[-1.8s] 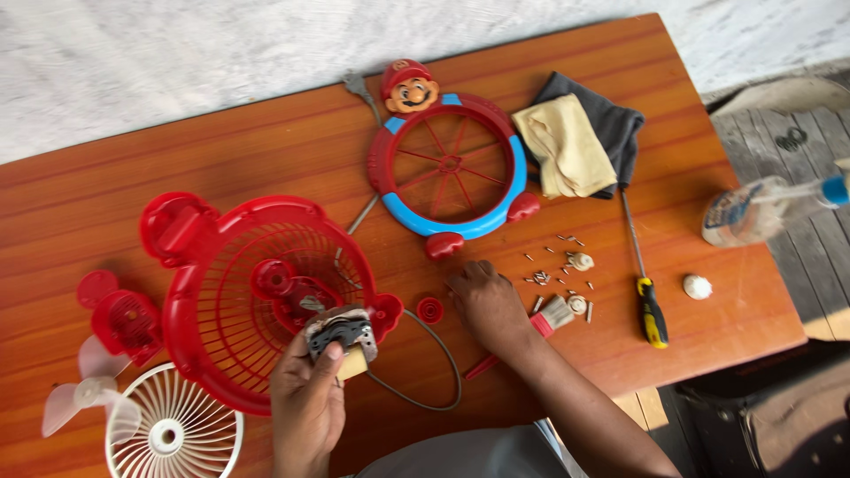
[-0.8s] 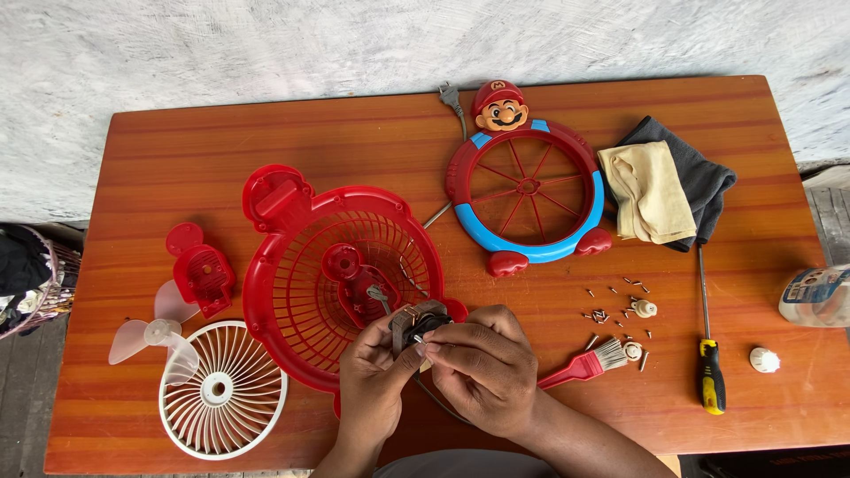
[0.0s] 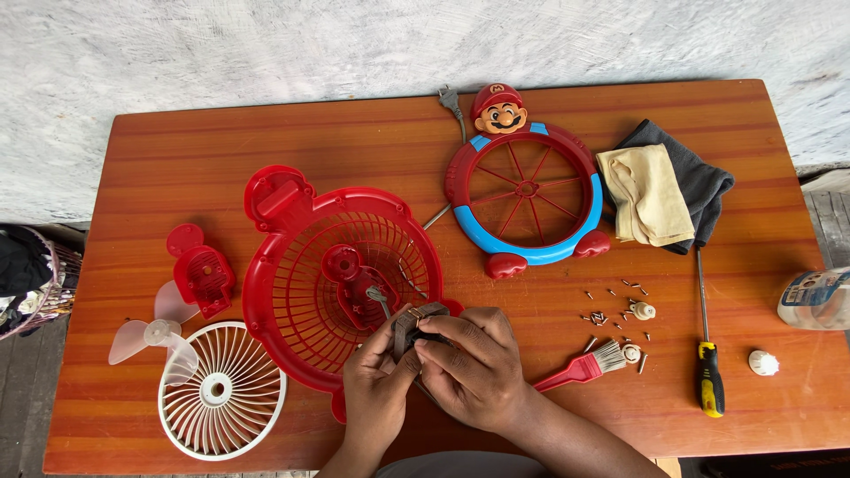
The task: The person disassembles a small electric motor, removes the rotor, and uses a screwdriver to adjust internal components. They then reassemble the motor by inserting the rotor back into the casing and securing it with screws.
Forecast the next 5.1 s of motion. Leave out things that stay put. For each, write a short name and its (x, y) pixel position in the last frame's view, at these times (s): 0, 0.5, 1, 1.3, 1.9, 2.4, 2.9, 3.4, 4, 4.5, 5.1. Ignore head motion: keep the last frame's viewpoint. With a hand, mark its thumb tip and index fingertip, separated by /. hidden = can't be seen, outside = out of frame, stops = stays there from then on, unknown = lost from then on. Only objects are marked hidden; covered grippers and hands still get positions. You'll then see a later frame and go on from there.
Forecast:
small metal electric motor: (417, 329) (411, 330) (412, 335) (416, 337) (409, 329) (407, 329) (402, 323) (389, 323) (336, 325) (335, 328) (343, 330)
yellow and black screwdriver: (705, 343) (705, 343) (705, 343) (705, 343) (705, 343) (716, 336) (725, 338) (617, 326) (511, 362) stops
left hand: (418, 348)/(411, 311) (419, 346)/(400, 302) (429, 343)/(393, 306) (431, 348)/(400, 310) (381, 318)/(399, 302) (381, 318)/(397, 303) (402, 330)/(396, 300) (403, 332)/(380, 300) (360, 331)/(319, 308) (364, 333)/(317, 310) (371, 333)/(320, 317)
right hand: (417, 349)/(420, 347) (421, 354)/(422, 345) (432, 349)/(439, 337) (432, 349)/(440, 336) (594, 321)/(607, 306) (695, 343)/(705, 324) (721, 346)/(736, 338) (628, 358)/(641, 326) (541, 384)/(531, 357) (541, 383)/(529, 358) (541, 393)/(527, 357)

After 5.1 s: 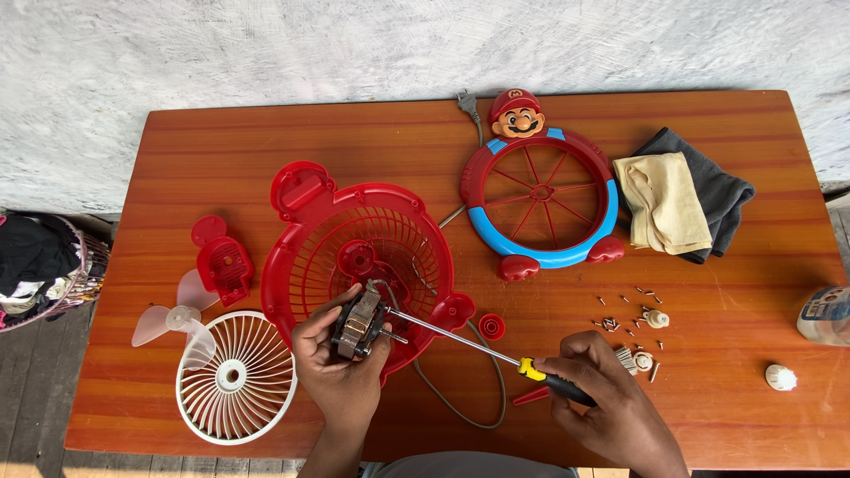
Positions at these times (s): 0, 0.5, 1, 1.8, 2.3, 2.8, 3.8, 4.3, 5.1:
yellow and black screwdriver: (523, 365) (522, 356) (519, 348) (515, 344) (511, 345) (518, 348) (521, 353) (518, 351) (509, 350)
right hand: (552, 398)/(539, 361) (562, 390)/(572, 358) (565, 372)/(568, 345) (563, 373)/(565, 339) (557, 362)/(551, 334) (561, 376)/(571, 342) (566, 390)/(585, 355) (557, 378)/(572, 350) (550, 377)/(554, 347)

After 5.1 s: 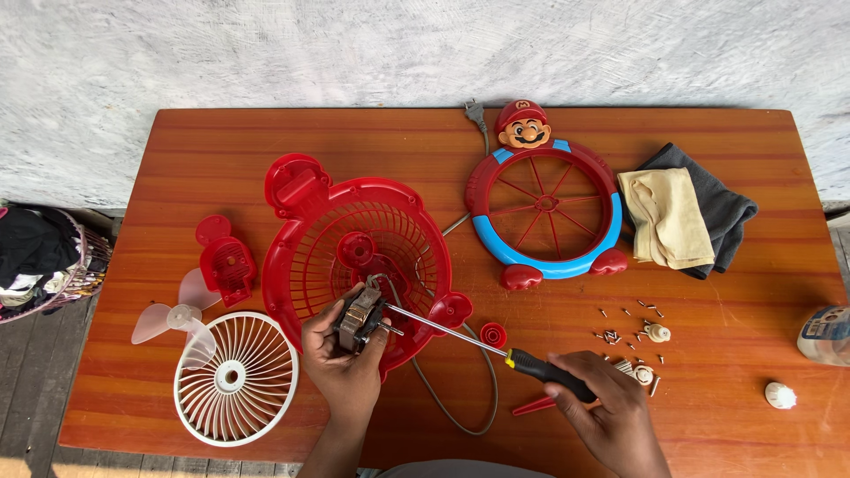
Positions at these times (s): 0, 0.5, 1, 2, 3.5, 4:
small metal electric motor: (361, 317) (363, 317) (365, 317) (370, 306) (392, 317) (372, 310)
yellow and black screwdriver: (510, 356) (512, 353) (506, 373) (533, 385) (550, 379) (536, 363)
left hand: (381, 326)/(344, 304) (382, 326)/(346, 303) (385, 325)/(351, 300) (379, 308)/(366, 279) (408, 321)/(388, 285) (389, 313)/(365, 279)
right hand: (549, 385)/(554, 355) (549, 385)/(558, 356) (530, 403)/(525, 362) (563, 410)/(552, 369) (583, 406)/(596, 381) (574, 394)/(587, 367)

